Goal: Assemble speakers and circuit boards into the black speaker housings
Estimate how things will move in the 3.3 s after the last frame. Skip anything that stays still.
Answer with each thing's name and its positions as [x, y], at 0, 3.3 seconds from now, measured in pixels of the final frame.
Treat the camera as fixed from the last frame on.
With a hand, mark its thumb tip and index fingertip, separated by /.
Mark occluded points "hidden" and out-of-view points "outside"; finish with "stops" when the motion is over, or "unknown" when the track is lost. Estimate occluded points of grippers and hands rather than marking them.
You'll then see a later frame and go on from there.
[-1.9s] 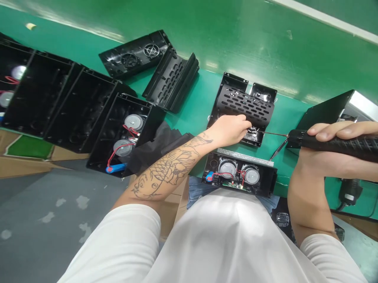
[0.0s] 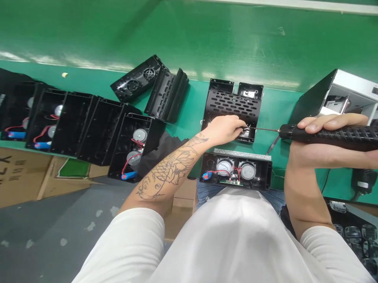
left hand: [240, 129]/[244, 127] [291, 130]/[287, 129]

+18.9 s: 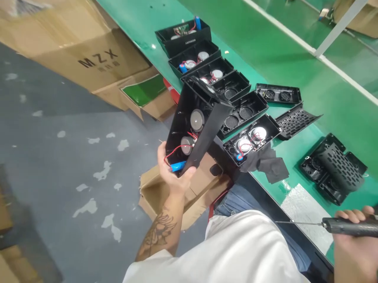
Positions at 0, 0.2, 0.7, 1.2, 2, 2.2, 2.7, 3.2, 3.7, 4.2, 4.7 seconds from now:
black electric screwdriver: [351, 227] [341, 227] [332, 230] [328, 234] stops
black housing with grey speakers and blue battery: [196, 128] [203, 118] [213, 109] [211, 116] [208, 129] [210, 128] [187, 146] [210, 127] [192, 81] [134, 13] outside
black housing with silver speakers and circuit board: [252, 141] [252, 141] [252, 141] [252, 141] [252, 141] [252, 141] [252, 141] [252, 143] [271, 137] outside outside
left hand: [194, 168]/[165, 143] [197, 160]/[172, 134] [225, 149]/[209, 123] unknown
right hand: outside/[361, 212] [368, 231]/[349, 222] [343, 232]/[328, 226] [335, 242]/[329, 236] [287, 234]/[288, 231] [225, 210]/[225, 202] [250, 199]/[251, 191] [263, 145]/[264, 142] [274, 153]/[285, 148] outside outside

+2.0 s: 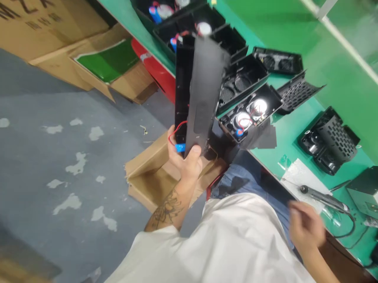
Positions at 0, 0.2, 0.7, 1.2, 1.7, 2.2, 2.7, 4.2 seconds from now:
black housing with grey speakers and blue battery: [199, 96] [202, 96] [175, 122] [201, 94] [167, 19] outside outside hidden
black housing with silver speakers and circuit board: [250, 114] [250, 114] [250, 114] [253, 114] [277, 102] outside outside hidden
left hand: [196, 147]/[176, 121] [198, 153]/[174, 127] [169, 169]/[150, 143] [194, 131]/[181, 113] [167, 48]/[161, 58] outside outside [141, 32]/[144, 43]
right hand: [289, 203]/[290, 199] [226, 190]/[225, 182] [254, 174]/[253, 167] [264, 118]/[265, 114] [279, 122]/[292, 115] outside outside outside/[240, 21]

